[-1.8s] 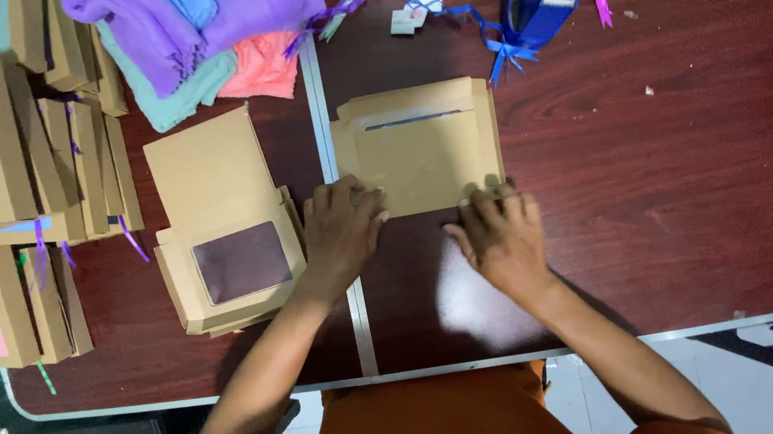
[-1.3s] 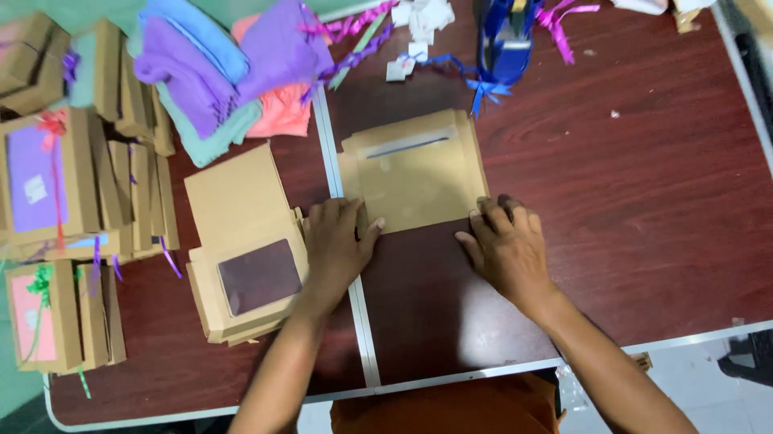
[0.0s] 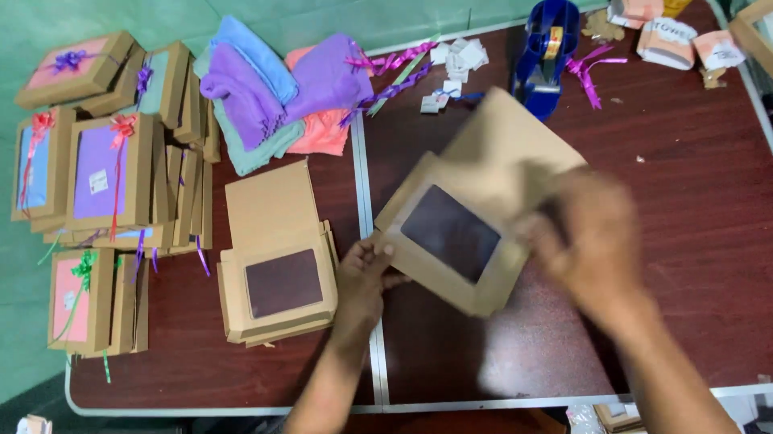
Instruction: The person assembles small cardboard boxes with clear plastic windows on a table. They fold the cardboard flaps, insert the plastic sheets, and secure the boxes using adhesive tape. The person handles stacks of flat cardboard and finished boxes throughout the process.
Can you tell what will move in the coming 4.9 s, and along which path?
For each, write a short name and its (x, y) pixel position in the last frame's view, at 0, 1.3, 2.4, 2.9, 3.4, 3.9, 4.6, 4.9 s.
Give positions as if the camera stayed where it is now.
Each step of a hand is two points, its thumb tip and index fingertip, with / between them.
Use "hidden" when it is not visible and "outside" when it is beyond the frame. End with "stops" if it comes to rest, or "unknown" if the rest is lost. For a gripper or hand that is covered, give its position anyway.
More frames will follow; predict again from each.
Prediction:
left hand: (390, 247)/(386, 238) (414, 293)/(407, 269) (427, 284)/(430, 269) (427, 290)/(438, 280) (427, 294)/(435, 282) (449, 302)/(438, 280) (456, 327)/(436, 287) (427, 314)/(414, 285)
right hand: (521, 218)/(539, 187) (469, 293)/(490, 283) (507, 290)/(506, 289) (437, 313)/(435, 291) (462, 312)/(472, 285) (487, 311)/(503, 287) (492, 307)/(504, 287) (495, 309)/(504, 289)

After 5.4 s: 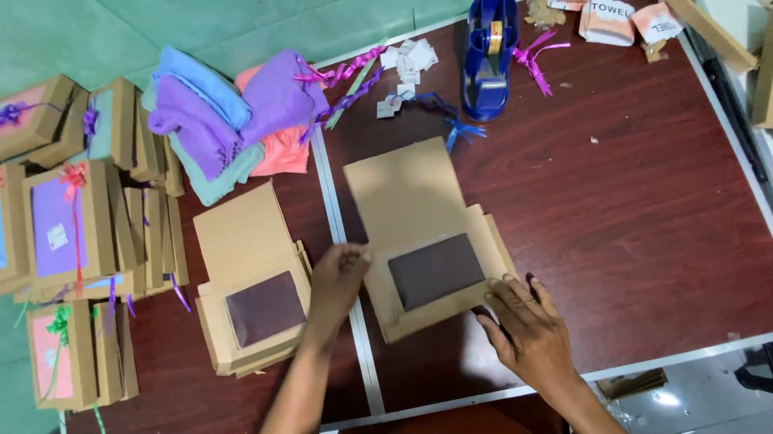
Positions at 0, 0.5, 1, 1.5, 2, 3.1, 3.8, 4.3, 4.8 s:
brown cardboard box blank with clear window: (423, 239) (427, 233) (430, 231) (431, 230) stops
left hand: (368, 253)/(368, 253) (426, 336)/(420, 310) (415, 285)/(416, 274) (414, 286)/(409, 270) (439, 297)/(434, 291) (447, 292)/(435, 272) (449, 297)/(438, 286) (449, 274)/(448, 263) (436, 286)/(433, 262)
right hand: (478, 318)/(486, 298) (482, 300)/(470, 292) (468, 301)/(469, 290) (469, 302)/(471, 287) (500, 297)/(505, 291) (461, 286)/(488, 278) (488, 298)/(495, 290) (501, 274)/(498, 277) (494, 279)/(489, 264)

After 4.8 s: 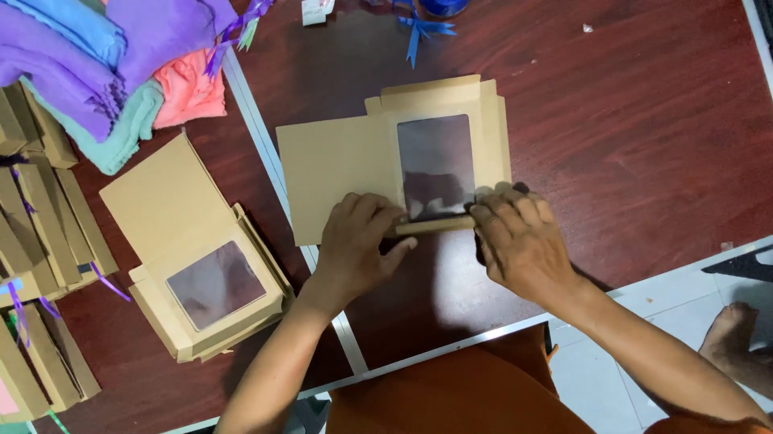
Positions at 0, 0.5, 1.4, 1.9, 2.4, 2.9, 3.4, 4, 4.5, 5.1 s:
left hand: (410, 241)/(403, 213) (411, 228)/(402, 226) (413, 226)/(406, 213) (414, 224)/(413, 214) (455, 267)/(434, 231) (438, 286)/(406, 243) (424, 252)/(399, 228) (466, 261)/(451, 227) (459, 221)/(460, 221) (487, 213)/(472, 202)
right hand: (475, 226)/(468, 210) (463, 217)/(469, 219) (413, 265)/(419, 228) (457, 256)/(474, 222) (464, 251)/(475, 222) (462, 251)/(476, 222) (461, 248)/(475, 223) (493, 260)/(498, 213) (501, 220)/(513, 219) (503, 218)/(520, 214)

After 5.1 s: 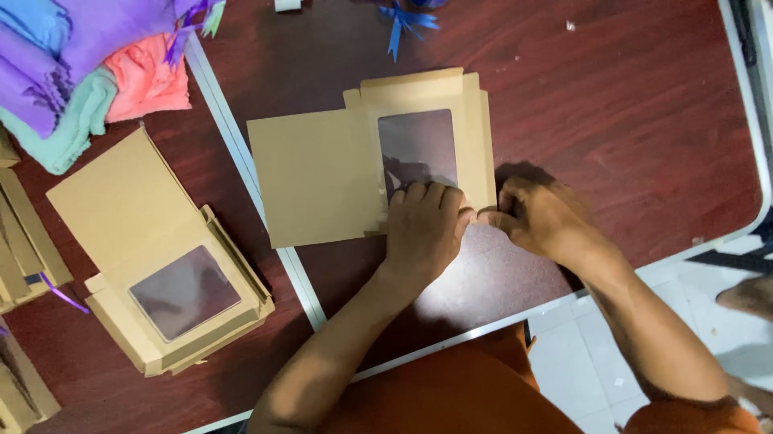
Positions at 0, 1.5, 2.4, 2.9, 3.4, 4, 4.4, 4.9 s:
brown cardboard box blank with clear window: (377, 165) (350, 159) (349, 152) (346, 155) (336, 149) (338, 146) (340, 150) (361, 155)
left hand: (468, 213)/(453, 203) (351, 269)/(342, 270) (354, 269)/(338, 258) (342, 264)/(339, 262) (345, 261)/(344, 251) (362, 268)/(345, 244) (373, 291)/(343, 256) (329, 256)/(336, 258)
right hand: (485, 218)/(501, 214) (389, 257)/(404, 248) (465, 231)/(478, 196) (441, 226)/(442, 226) (407, 254)/(389, 234) (393, 261)/(396, 229) (406, 259)/(408, 231) (414, 263)/(413, 257)

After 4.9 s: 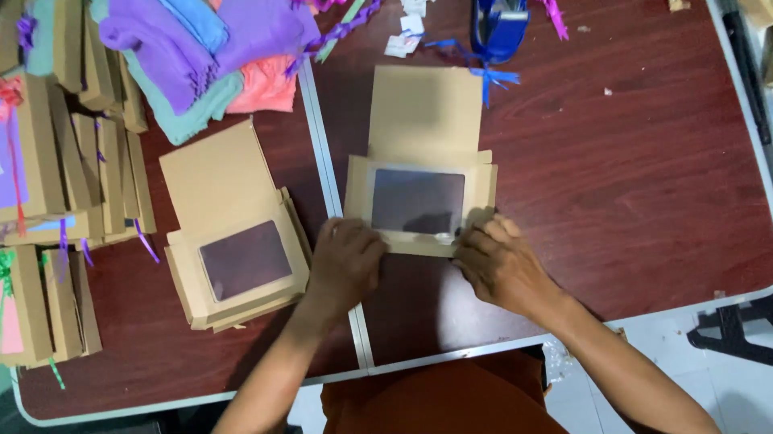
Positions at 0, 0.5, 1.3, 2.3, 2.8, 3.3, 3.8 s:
brown cardboard box blank with clear window: (423, 162) (412, 161) (403, 159) (412, 165) (423, 181) stops
left hand: (379, 243)/(384, 247) (345, 220)/(350, 228) (387, 250)/(390, 254) (385, 253)/(387, 261) (386, 284)/(383, 267) (376, 282)/(358, 273) (379, 274)/(369, 253)
right hand: (453, 258)/(452, 255) (425, 269)/(434, 260) (407, 261)/(411, 255) (430, 264)/(426, 239) (420, 258)/(430, 255) (412, 256)/(429, 252) (409, 259)/(427, 238)

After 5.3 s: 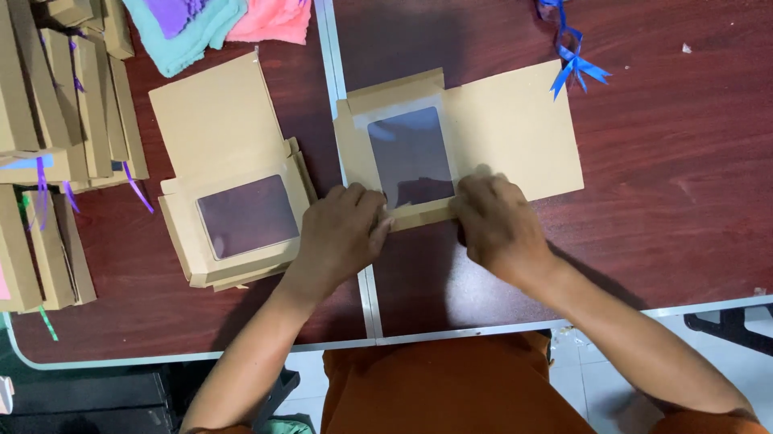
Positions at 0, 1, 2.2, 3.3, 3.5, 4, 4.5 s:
brown cardboard box blank with clear window: (454, 145) (454, 143) (460, 170) (452, 195) (457, 199) (442, 207) (430, 156)
left hand: (390, 222)/(380, 205) (385, 251)/(430, 204) (415, 240)/(415, 237) (426, 280)/(411, 238) (408, 256)/(412, 229) (384, 226)/(397, 227) (385, 219)/(364, 191)
right hand: (462, 210)/(458, 211) (471, 234)/(480, 202) (496, 152)/(510, 104) (512, 176)/(518, 155) (520, 177)/(530, 151) (503, 212)/(487, 205) (487, 198)/(504, 155)

